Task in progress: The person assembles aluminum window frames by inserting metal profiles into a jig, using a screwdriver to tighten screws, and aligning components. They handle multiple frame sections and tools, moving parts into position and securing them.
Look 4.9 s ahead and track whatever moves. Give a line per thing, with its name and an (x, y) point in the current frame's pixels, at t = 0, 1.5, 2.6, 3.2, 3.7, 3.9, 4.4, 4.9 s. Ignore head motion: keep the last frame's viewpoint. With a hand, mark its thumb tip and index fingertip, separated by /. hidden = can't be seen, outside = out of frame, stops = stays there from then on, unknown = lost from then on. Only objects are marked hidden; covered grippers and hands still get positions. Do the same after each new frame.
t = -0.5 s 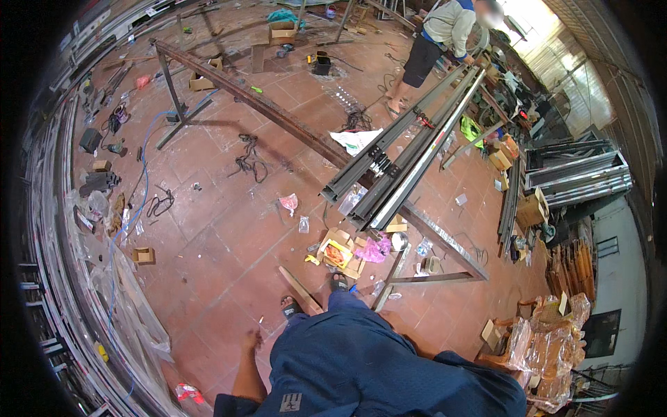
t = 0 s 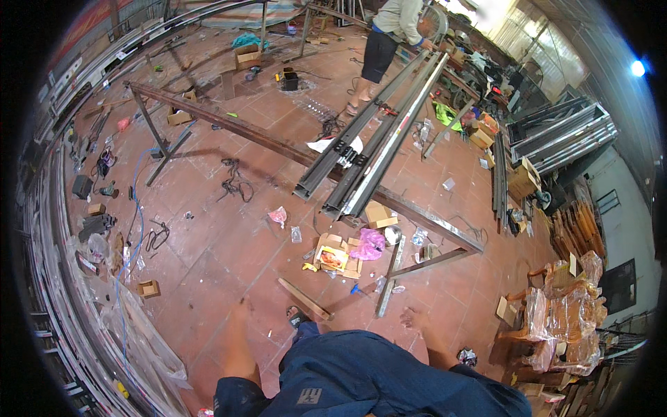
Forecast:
left hand: (248, 298)/(250, 304) (391, 325)/(383, 325) (463, 275)/(454, 276) (482, 238)/(475, 239) (500, 218)/(495, 220) (505, 230)/(499, 231) (507, 249)/(501, 253) (487, 301)/(481, 304)
right hand: (403, 307)/(402, 309) (455, 377)/(447, 378) (516, 299)/(511, 302) (510, 290)/(506, 293) (521, 258)/(518, 262) (525, 249)/(524, 251) (517, 220)/(518, 222) (504, 241)/(505, 245)

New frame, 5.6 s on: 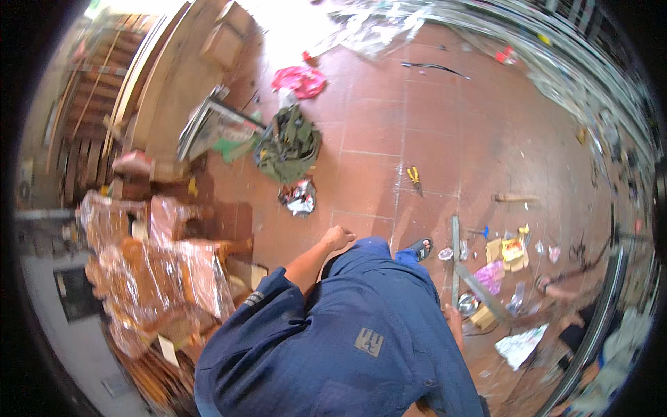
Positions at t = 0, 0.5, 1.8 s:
left hand: (357, 234)/(352, 233) (326, 208)/(326, 211) (338, 165)/(337, 179)
right hand: (445, 303)/(442, 308) (439, 192)/(440, 198) (314, 134)/(318, 134)

